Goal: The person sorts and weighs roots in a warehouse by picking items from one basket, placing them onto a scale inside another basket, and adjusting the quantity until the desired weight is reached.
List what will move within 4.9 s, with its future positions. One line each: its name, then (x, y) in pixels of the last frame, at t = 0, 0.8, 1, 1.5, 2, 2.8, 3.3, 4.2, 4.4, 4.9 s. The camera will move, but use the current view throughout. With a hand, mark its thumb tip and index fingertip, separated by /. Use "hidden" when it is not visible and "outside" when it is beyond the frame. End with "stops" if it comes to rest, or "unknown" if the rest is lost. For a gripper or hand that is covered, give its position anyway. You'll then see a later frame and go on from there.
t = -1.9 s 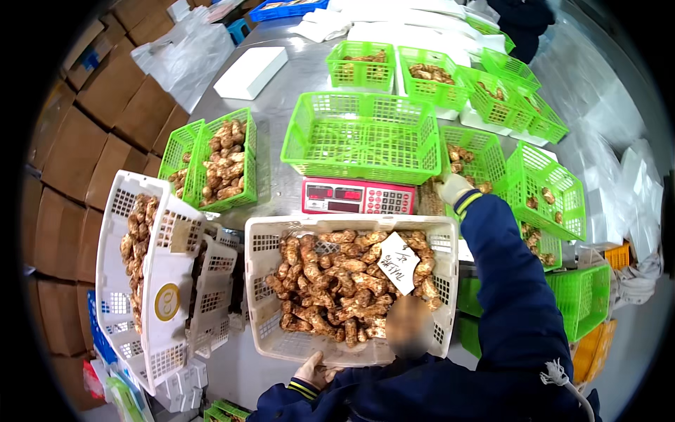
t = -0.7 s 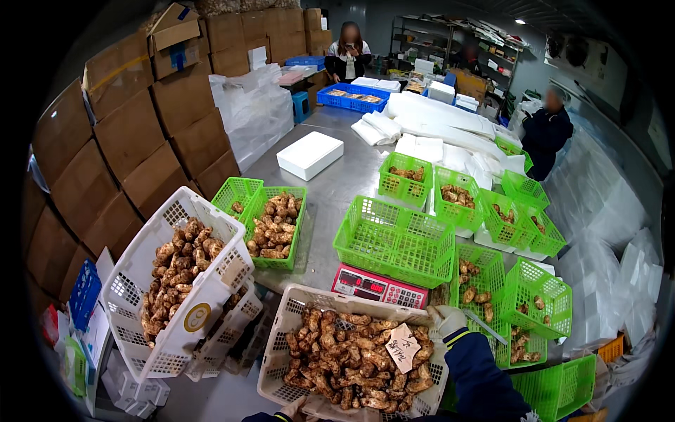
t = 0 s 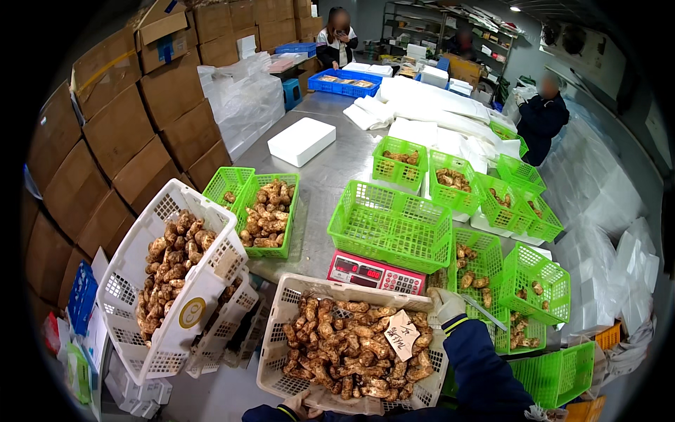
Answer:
white plastic crate of mushrooms: (354, 344) (357, 340) (355, 341) (354, 335) (356, 340) (344, 341) (338, 338) (346, 338) stops
handwritten paper label: (401, 334) (401, 334) (401, 334) (401, 334) (401, 334) (401, 334) (401, 334) (387, 322) (380, 324) (380, 324)
left hand: (316, 401)/(319, 390) (318, 380)/(324, 384) (321, 377)/(326, 381) (322, 366)/(324, 371) (317, 378)/(318, 383) (315, 392)/(317, 393) stops
right hand: (433, 292)/(433, 291) (434, 281)/(436, 287) (434, 283)/(436, 288) (436, 285)/(438, 290) (436, 285)/(438, 290) (378, 309)/(375, 293) (340, 324)/(339, 308) (388, 343)/(391, 327) (369, 328)/(371, 307) (364, 327)/(374, 301)

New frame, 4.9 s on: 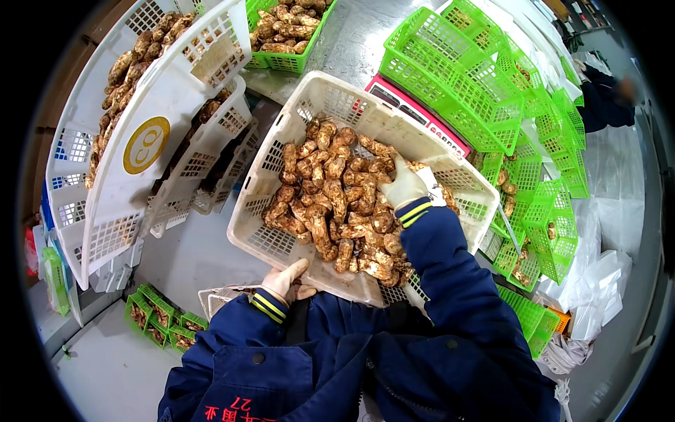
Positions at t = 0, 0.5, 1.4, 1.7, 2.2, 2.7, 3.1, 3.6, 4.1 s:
thick brown matsutake mushroom: hidden hidden (344, 195) (356, 182) (372, 175) (476, 89) (452, 93) stops
stout mottled matsutake mushroom: (399, 169) (408, 179) hidden hidden hidden hidden hidden hidden hidden
right hand: (381, 184)/(401, 155) (426, 186)/(396, 157) (334, 203)/(352, 185) (359, 196)/(355, 179) (378, 193)/(372, 170) (474, 88)/(490, 78) (345, 157)/(339, 138) (290, 219)/(287, 171) (365, 176)/(363, 151)

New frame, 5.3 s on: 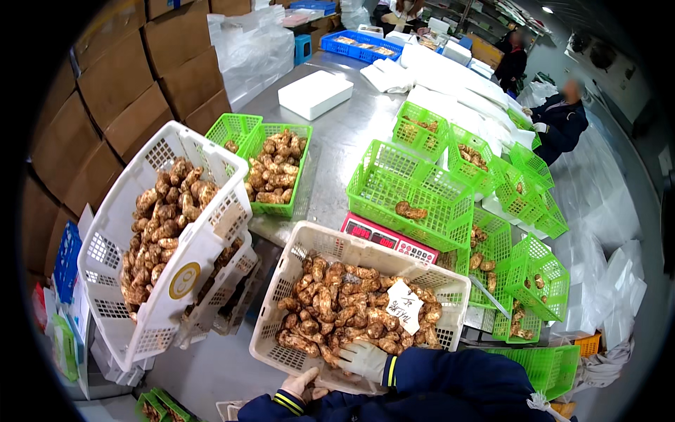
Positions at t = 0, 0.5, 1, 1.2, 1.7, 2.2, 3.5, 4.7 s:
long tan matsutake mushroom: hidden hidden hidden hidden hidden (404, 340) (385, 332) (326, 329)
right hand: (350, 368)/(337, 356) (376, 342)/(367, 329) (428, 338)/(424, 318) (413, 342)/(413, 322) (356, 371)/(341, 351) (399, 354)/(407, 327) (392, 333)/(383, 312) (383, 359)/(376, 344)

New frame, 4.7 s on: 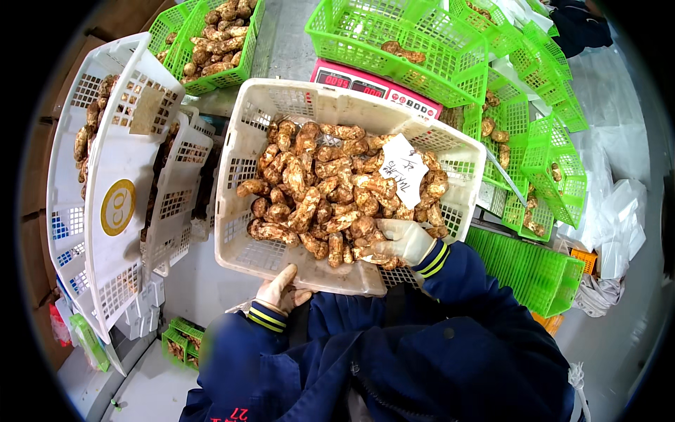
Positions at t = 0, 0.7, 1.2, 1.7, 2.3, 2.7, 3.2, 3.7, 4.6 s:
handwritten paper label: (404, 170) (402, 171) (282, 222) stops
small mottled matsutake mushroom: hidden hidden hidden (411, 162) (400, 195) (406, 213) hidden hidden hidden
right hand: (377, 245)/(368, 224) (415, 175)/(422, 144) (371, 198)/(372, 167) (415, 183)/(408, 154) (402, 206)/(383, 177) (373, 267)/(362, 233) (388, 150)/(383, 134) (386, 160)/(381, 134) (404, 178)/(416, 150)

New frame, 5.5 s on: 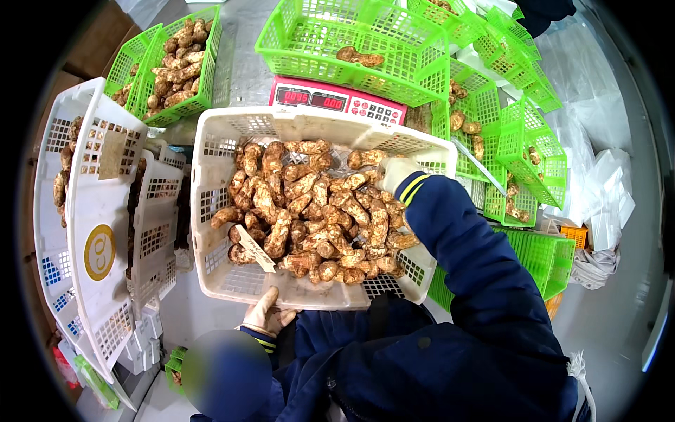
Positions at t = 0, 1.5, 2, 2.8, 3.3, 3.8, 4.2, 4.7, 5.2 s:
pale tapered matsutake mushroom: hidden hidden (381, 175) (373, 190) (372, 194) (404, 43) (395, 44) stops
cream-stemmed matsutake mushroom: hidden hidden hidden hidden hidden (406, 213) (406, 213) (394, 202) (384, 202)
short pale matsutake mushroom: (384, 177) (371, 203) (302, 227) hidden hidden hidden hidden hidden hidden
right hand: (380, 184)/(386, 172) (378, 195)/(357, 174) (372, 180)/(389, 165) (408, 187)/(379, 162) (389, 192)/(376, 162) (395, 38)/(401, 30) (396, 184)/(384, 162) (396, 214)/(392, 183) (392, 213)/(373, 177)

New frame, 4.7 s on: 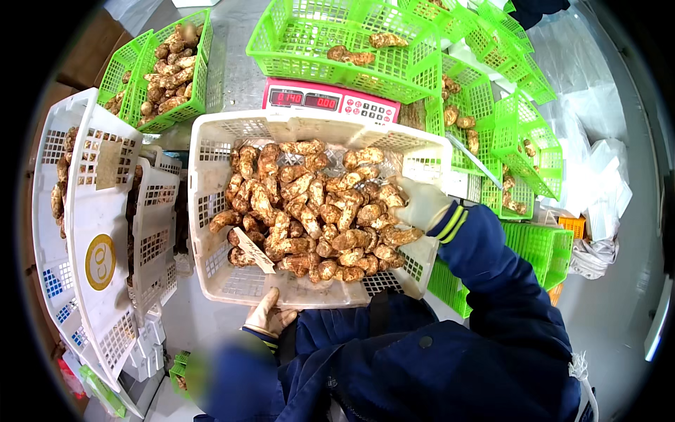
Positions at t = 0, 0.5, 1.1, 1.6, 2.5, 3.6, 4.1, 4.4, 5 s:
cream-stemmed matsutake mushroom: (394, 198) (385, 199) (383, 51) stops
dark-capped matsutake mushroom: hidden hidden hidden (354, 238) (354, 238) (354, 238) (355, 236) (363, 175) hidden
right hand: (397, 211)/(393, 179) (393, 210)/(374, 174) (398, 56)/(399, 34) (403, 224)/(401, 216) (400, 196)/(398, 178) (386, 195)/(398, 176) (356, 245)/(363, 228) (372, 192)/(373, 173) (387, 223)/(388, 210)

